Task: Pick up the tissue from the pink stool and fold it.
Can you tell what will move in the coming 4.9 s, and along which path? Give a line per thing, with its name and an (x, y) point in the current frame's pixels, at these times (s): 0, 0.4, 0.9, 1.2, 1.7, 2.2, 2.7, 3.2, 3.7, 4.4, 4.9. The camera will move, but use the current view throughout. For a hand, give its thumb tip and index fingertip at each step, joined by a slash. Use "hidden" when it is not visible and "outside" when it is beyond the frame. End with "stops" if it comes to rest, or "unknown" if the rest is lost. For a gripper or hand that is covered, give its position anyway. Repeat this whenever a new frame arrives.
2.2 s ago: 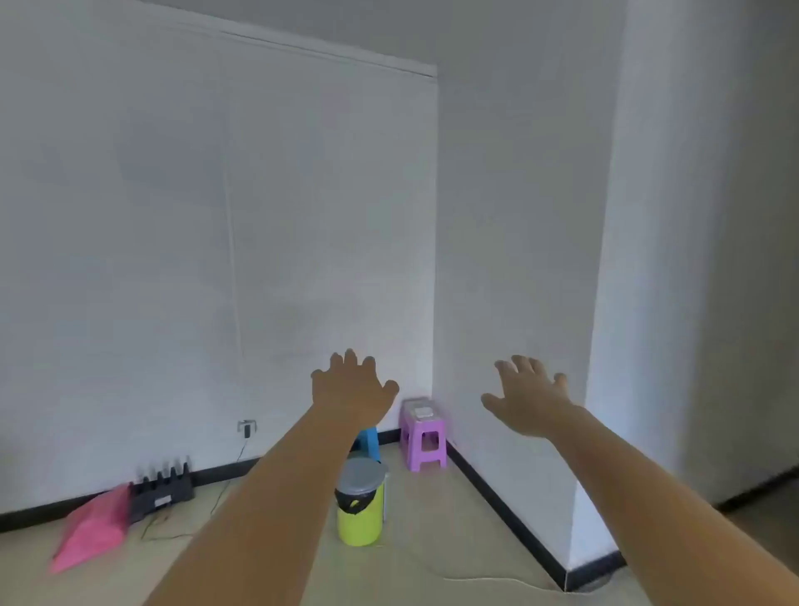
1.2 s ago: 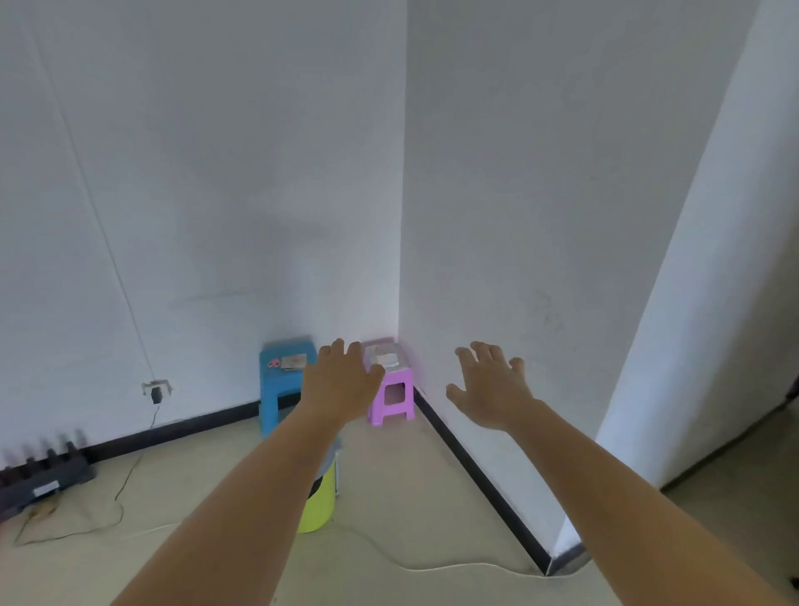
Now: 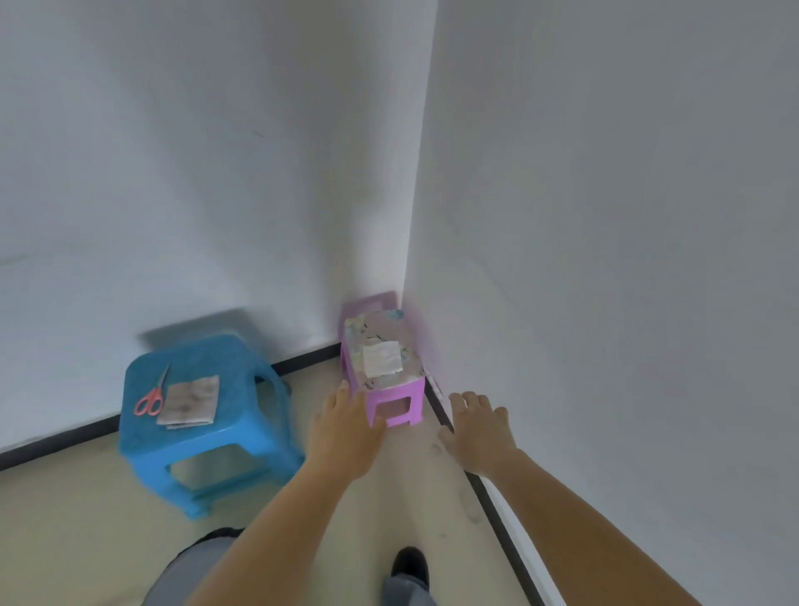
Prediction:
white tissue: (382, 359) (382, 359) (381, 357) (380, 359) (424, 363) (556, 481) outside hidden hidden hidden hidden
left hand: (379, 413)/(364, 389) (366, 371)/(357, 361) (364, 360)/(363, 358) (372, 368)/(372, 364) (410, 356)/(405, 356) (544, 454)/(571, 477) outside unknown
right hand: (443, 421)/(451, 394) (410, 374)/(414, 366) (393, 361)/(397, 361) (387, 364)/(390, 365) (431, 374)/(428, 373) (577, 511)/(560, 499) outside unknown

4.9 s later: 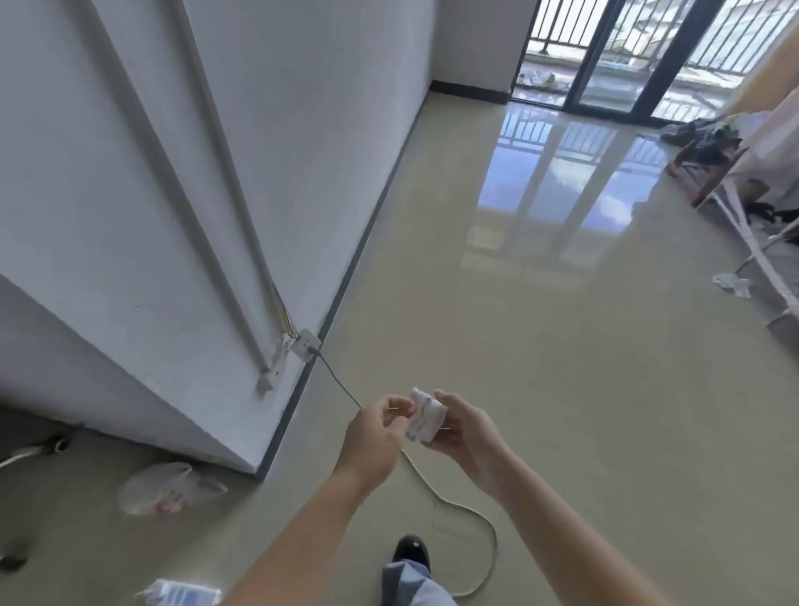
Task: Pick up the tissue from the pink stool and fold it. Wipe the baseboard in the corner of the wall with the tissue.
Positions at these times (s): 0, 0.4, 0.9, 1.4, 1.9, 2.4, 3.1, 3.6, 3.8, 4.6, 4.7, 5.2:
white tissue: (426, 416) (372, 343) (325, 357) (297, 445) (267, 482) (287, 439) (289, 430) (264, 470) (271, 448) (272, 456) (280, 439) (272, 464)
left hand: (405, 419)/(419, 410) (347, 348)/(346, 341) (284, 395)/(288, 391) (266, 466)/(250, 472) (255, 471)/(260, 472) (252, 483)/(248, 465) (257, 469)/(244, 470) (254, 478)/(247, 466) (254, 479)/(246, 465) (258, 440)/(269, 420) (254, 445)/(266, 421) (253, 446)/(267, 422)
right hand: (434, 399)/(415, 412) (375, 343)/(371, 348) (325, 356)/(328, 357) (296, 442)/(300, 442) (268, 480)/(267, 487) (288, 444)/(281, 444) (292, 431)/(291, 431) (267, 466)/(263, 467) (275, 448)/(269, 448) (279, 450)/(274, 453) (285, 436)/(280, 437) (276, 462)/(273, 466)

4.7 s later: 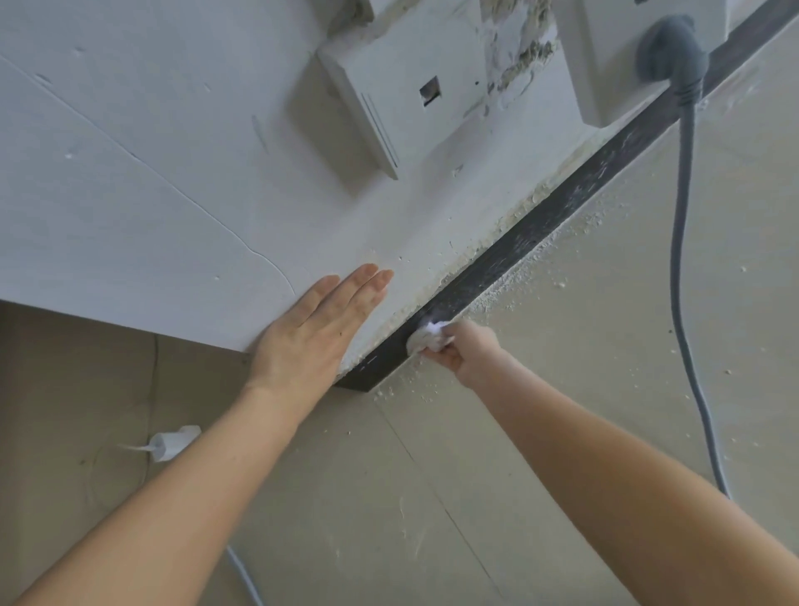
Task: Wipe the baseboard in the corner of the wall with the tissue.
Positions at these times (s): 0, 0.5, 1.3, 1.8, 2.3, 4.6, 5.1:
white tissue: (428, 337) (388, 381) (377, 390) (521, 254) (377, 397) (488, 304) (513, 268)
left hand: (337, 327)/(382, 284) (338, 328)/(385, 288) (358, 318)/(405, 278) (349, 316)/(397, 272) (370, 319)/(421, 274) (408, 301)/(437, 250) (411, 301)/(437, 248)
right hand: (441, 336)/(431, 332) (395, 383)/(390, 382) (388, 385)/(384, 384) (522, 259)/(515, 254) (388, 395)/(383, 394) (495, 294)/(486, 296) unknown

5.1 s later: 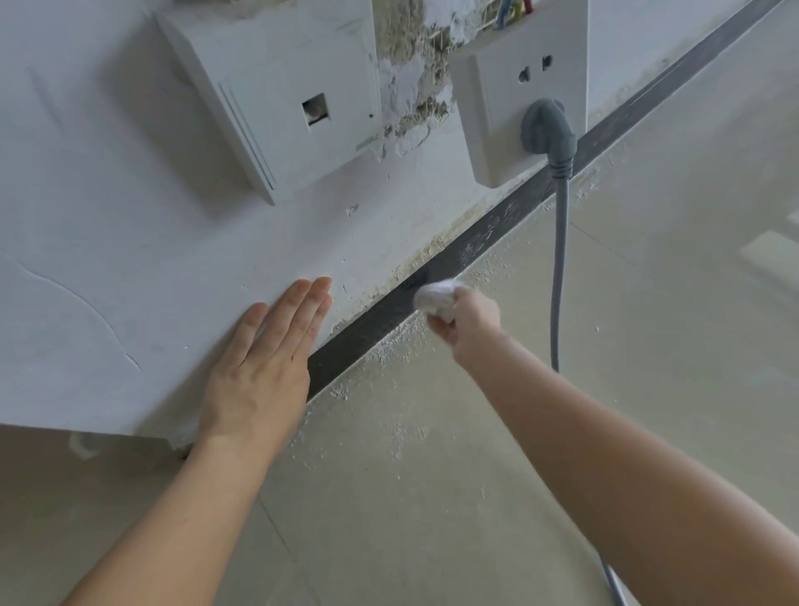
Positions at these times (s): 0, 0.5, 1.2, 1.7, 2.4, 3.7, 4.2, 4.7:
white tissue: (410, 317) (436, 280) (697, 305) (595, 246) (457, 297) (477, 247) (482, 271) (528, 201)
left hand: (296, 350)/(328, 291) (310, 363)/(325, 298) (501, 306)/(524, 270) (620, 159)/(592, 156) (558, 99)/(586, 25) (554, 115)/(587, 24) (564, 114)/(589, 9) (568, 111)/(596, 8)

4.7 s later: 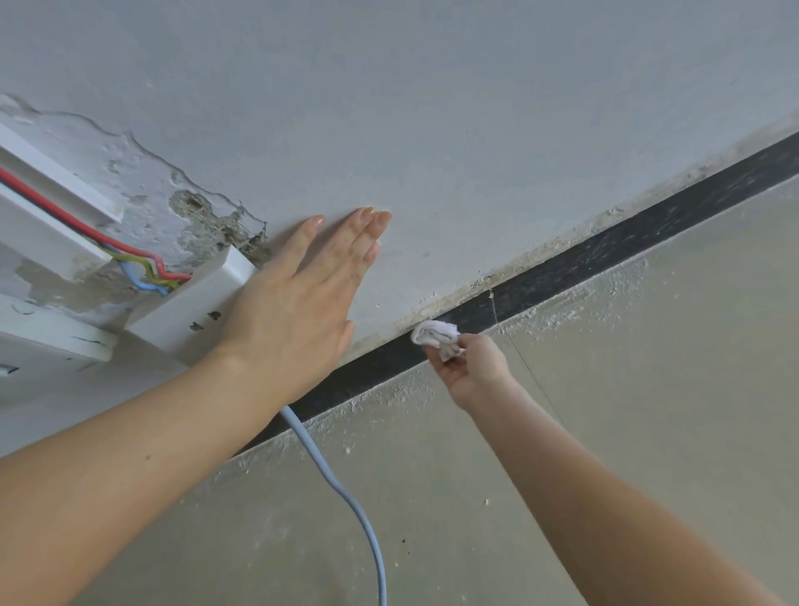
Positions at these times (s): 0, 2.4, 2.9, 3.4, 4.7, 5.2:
white tissue: (437, 337) (538, 291) (398, 374) (514, 310) (631, 265) (588, 260)
left hand: (369, 307)/(382, 216) (427, 261)/(473, 205) (426, 270)/(480, 214) (441, 268)/(491, 204) (467, 236)/(534, 175) (473, 235)/(535, 176)
right hand: (445, 342)/(433, 335) (545, 282)/(549, 276) (407, 371)/(405, 373) (523, 311)/(516, 309) (637, 272)/(622, 269) (597, 260)/(582, 255)

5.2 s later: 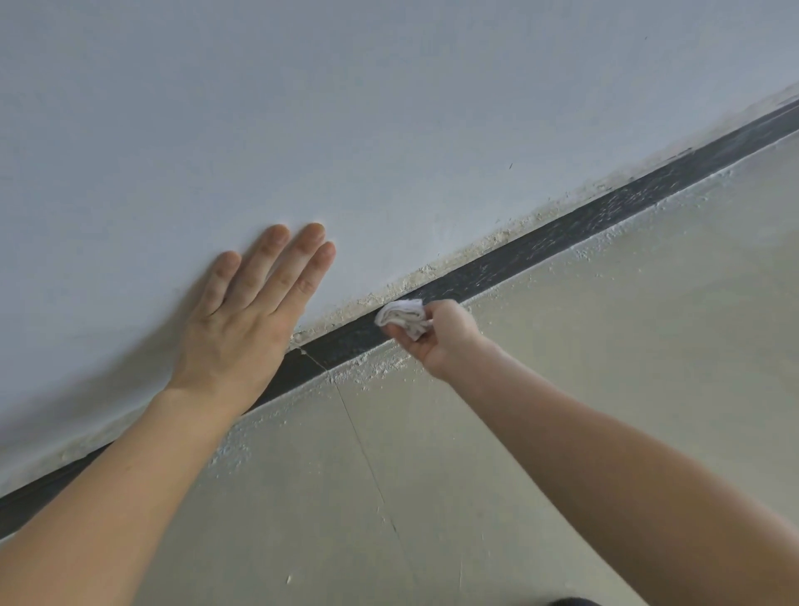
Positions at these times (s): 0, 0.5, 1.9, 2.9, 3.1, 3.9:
white tissue: (403, 317) (366, 359) (497, 283) (573, 254) (493, 307) (540, 284)
left hand: (271, 293)/(319, 243) (273, 291)/(319, 242) (411, 246)/(464, 200) (431, 250)/(472, 192) (443, 242)/(483, 180) (502, 191)/(558, 160)
right hand: (412, 318)/(397, 312) (376, 354)/(360, 354) (515, 273)/(510, 270) (583, 251)/(565, 246) (505, 301)/(492, 301) (550, 276)/(534, 281)

